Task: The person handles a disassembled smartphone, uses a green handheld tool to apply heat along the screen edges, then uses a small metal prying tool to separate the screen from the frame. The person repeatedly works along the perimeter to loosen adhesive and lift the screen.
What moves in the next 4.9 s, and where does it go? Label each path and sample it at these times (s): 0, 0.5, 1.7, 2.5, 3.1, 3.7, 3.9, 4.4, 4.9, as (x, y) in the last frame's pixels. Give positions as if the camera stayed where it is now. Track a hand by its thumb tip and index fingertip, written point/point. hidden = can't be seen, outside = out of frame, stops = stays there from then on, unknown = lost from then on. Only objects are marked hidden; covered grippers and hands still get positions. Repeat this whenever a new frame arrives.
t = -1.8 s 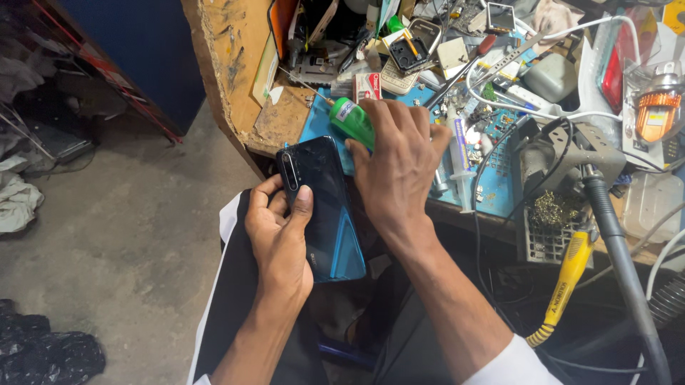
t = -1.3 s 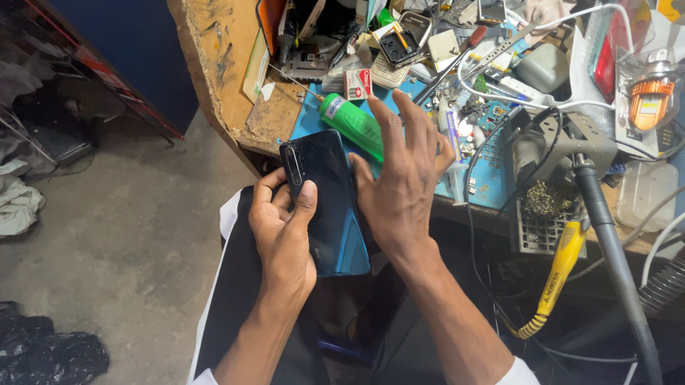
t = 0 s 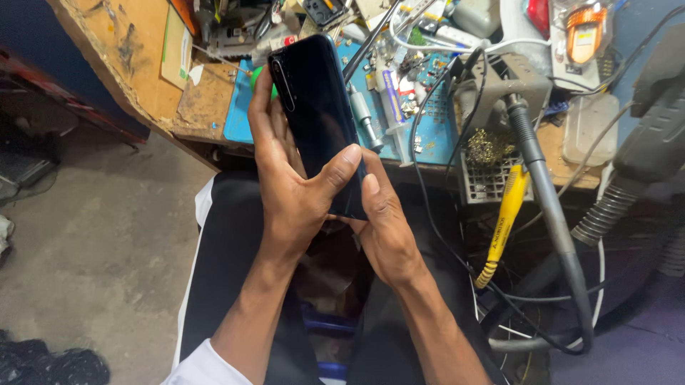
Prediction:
dark blue smartphone: (322, 126) (316, 147) (312, 172) (304, 175) (305, 177) (304, 172) (304, 173) (307, 172) (310, 173)
left hand: (359, 153)/(274, 74) (335, 179)/(267, 77) (309, 164)/(265, 124) (292, 167)/(244, 126) (299, 174)/(247, 120) (318, 180)/(275, 123) (323, 176)/(275, 122) (299, 162)/(229, 101) (290, 155)/(242, 110)
right hand: (375, 180)/(341, 151) (349, 216)/(327, 156) (353, 201)/(321, 166) (338, 213)/(315, 170) (324, 219)/(315, 166) (331, 218)/(316, 160) (327, 216)/(314, 158) (331, 212)/(317, 159) (325, 213)/(318, 160)

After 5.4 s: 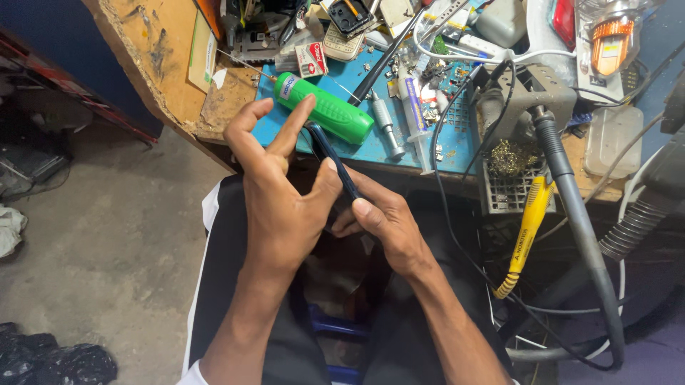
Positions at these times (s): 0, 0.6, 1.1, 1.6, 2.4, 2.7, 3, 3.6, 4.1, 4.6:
dark blue smartphone: (336, 171) (337, 175) (330, 180) (327, 180) (342, 175) (343, 181) (333, 186) (327, 189) stops
left hand: (335, 159)/(274, 109) (352, 199)/(293, 118) (340, 188)/(299, 130) (340, 178)/(296, 129) (362, 176)/(265, 110) (349, 172)/(270, 110) (327, 175)/(257, 117) (319, 176)/(275, 121) (331, 196)/(298, 127) (341, 219)/(300, 120)
right hand: (359, 205)/(337, 168) (354, 215)/(333, 160) (356, 228)/(333, 159) (352, 221)/(333, 163) (380, 196)/(334, 196) (375, 207)/(330, 190) (360, 222)/(332, 172) (345, 227)/(324, 172) (340, 231)/(325, 172) (337, 231)/(327, 167)

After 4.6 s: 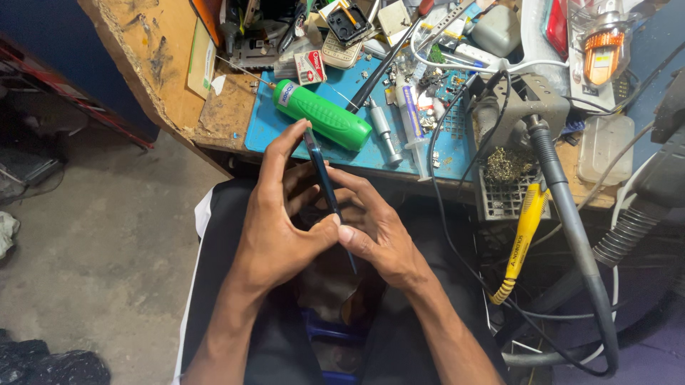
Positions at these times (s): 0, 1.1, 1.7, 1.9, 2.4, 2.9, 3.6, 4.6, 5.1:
dark blue smartphone: (329, 196) (305, 208) (312, 218) (310, 216) (315, 219) (322, 222) (330, 223) (323, 229) (311, 222)
silver precision screwdriver: (382, 128) (382, 128) (383, 122) (429, 144) (425, 192) (414, 191) (419, 194) (403, 198) (391, 211)
left hand: (341, 221)/(303, 124) (320, 198)/(274, 139) (342, 213)/(294, 141) (341, 207)/(294, 136) (344, 207)/(298, 138) (353, 216)/(309, 142) (357, 216)/(315, 148) (316, 173)/(303, 148) (297, 168)/(283, 145)
right hand: (338, 233)/(327, 170) (329, 217)/(317, 177) (391, 135)/(396, 101) (433, 140)/(419, 121) (435, 197)/(417, 176) (416, 194)/(399, 178) (396, 193)/(396, 183) (389, 200)/(377, 196) (379, 216)/(368, 211)

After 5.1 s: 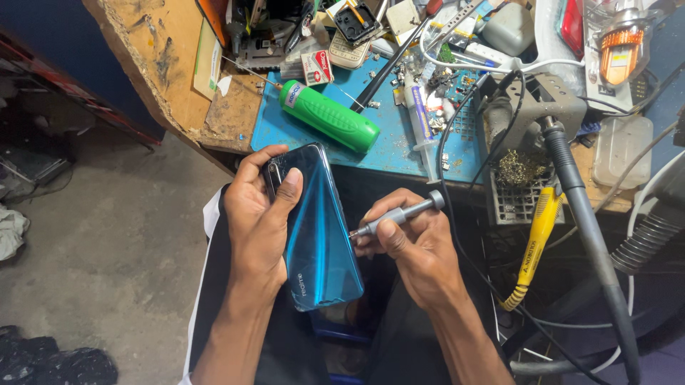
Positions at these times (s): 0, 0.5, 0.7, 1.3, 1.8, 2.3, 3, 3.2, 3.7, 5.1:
dark blue smartphone: (315, 227) (310, 224) (313, 225) (305, 220) (305, 220) (309, 223) (346, 241) (359, 257) (356, 261) (353, 253)
silver precision screwdriver: (396, 217) (396, 222) (398, 223) (398, 222) (395, 220) (402, 222) (427, 217) (445, 212) (445, 216) (423, 239)
left hand: (301, 172)/(287, 149) (293, 170)/(279, 148) (296, 171)/(281, 149) (284, 166)/(269, 147) (282, 168)/(267, 150) (287, 172)/(272, 154) (337, 184)/(328, 156) (358, 201)/(351, 171) (357, 203)/(353, 172) (388, 258)/(348, 161)
right hand: (384, 222)/(373, 216) (384, 230)/(372, 226) (386, 229)/(373, 230) (382, 237)/(366, 235) (384, 228)/(364, 235) (391, 230)/(374, 245) (407, 228)/(386, 226) (424, 224)/(404, 211) (416, 234)/(400, 217) (375, 237)/(389, 221)

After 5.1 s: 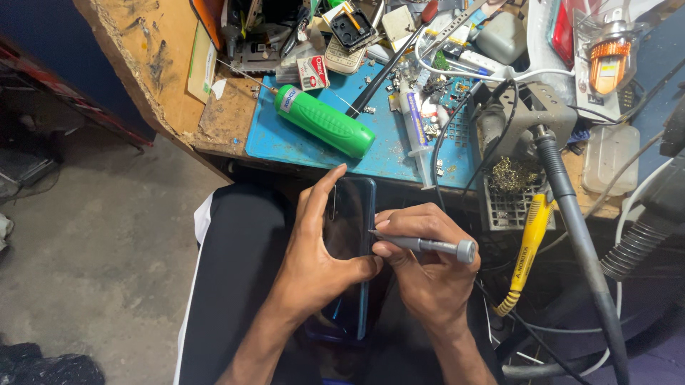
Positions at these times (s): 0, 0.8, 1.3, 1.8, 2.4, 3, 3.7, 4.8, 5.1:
dark blue smartphone: (348, 257) (347, 257) (351, 256) (349, 260) (356, 240) (359, 230) (359, 234) (364, 251) (366, 251)
silver precision screwdriver: (417, 244) (455, 221) (455, 222) (446, 219) (452, 217) (471, 236) (473, 223) (454, 211) (449, 214)
left hand: (382, 262)/(344, 165) (370, 272)/(349, 173) (372, 272)/(355, 173) (370, 283)/(359, 185) (365, 270)/(361, 176) (377, 271)/(350, 169) (369, 274)/(356, 178) (358, 291)/(377, 195) (358, 293)/(367, 194)
right hand: (370, 242)/(384, 226) (428, 218)/(428, 207) (423, 221)/(426, 208) (414, 215)/(414, 209) (416, 226)/(414, 217) (459, 240)/(433, 228) (470, 224)/(441, 215) (441, 220)/(423, 215) (427, 226)/(413, 217)

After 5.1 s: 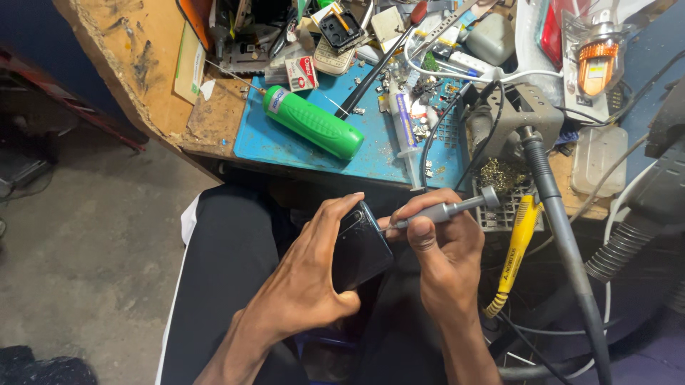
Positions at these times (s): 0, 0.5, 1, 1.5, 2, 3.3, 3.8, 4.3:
dark blue smartphone: (356, 250) (369, 259) (372, 257) (375, 256) (375, 255) (378, 255) (375, 254) (369, 255)
silver precision screwdriver: (439, 213) (448, 210) (448, 211) (454, 213) (454, 213) (455, 210) (452, 207) (437, 206)
left hand: (349, 292)/(358, 193) (356, 301)/(377, 205) (357, 299)/(377, 203) (361, 297)/(381, 201) (361, 295)/(383, 202) (365, 296)/(381, 202) (360, 293)/(375, 204) (357, 297)/(358, 202)
right hand: (416, 225)/(404, 216) (427, 218)/(414, 212) (429, 216)/(415, 211) (432, 218)/(420, 211) (435, 218)/(423, 209) (438, 209)/(424, 206) (433, 206)/(420, 203) (395, 214)/(406, 202)

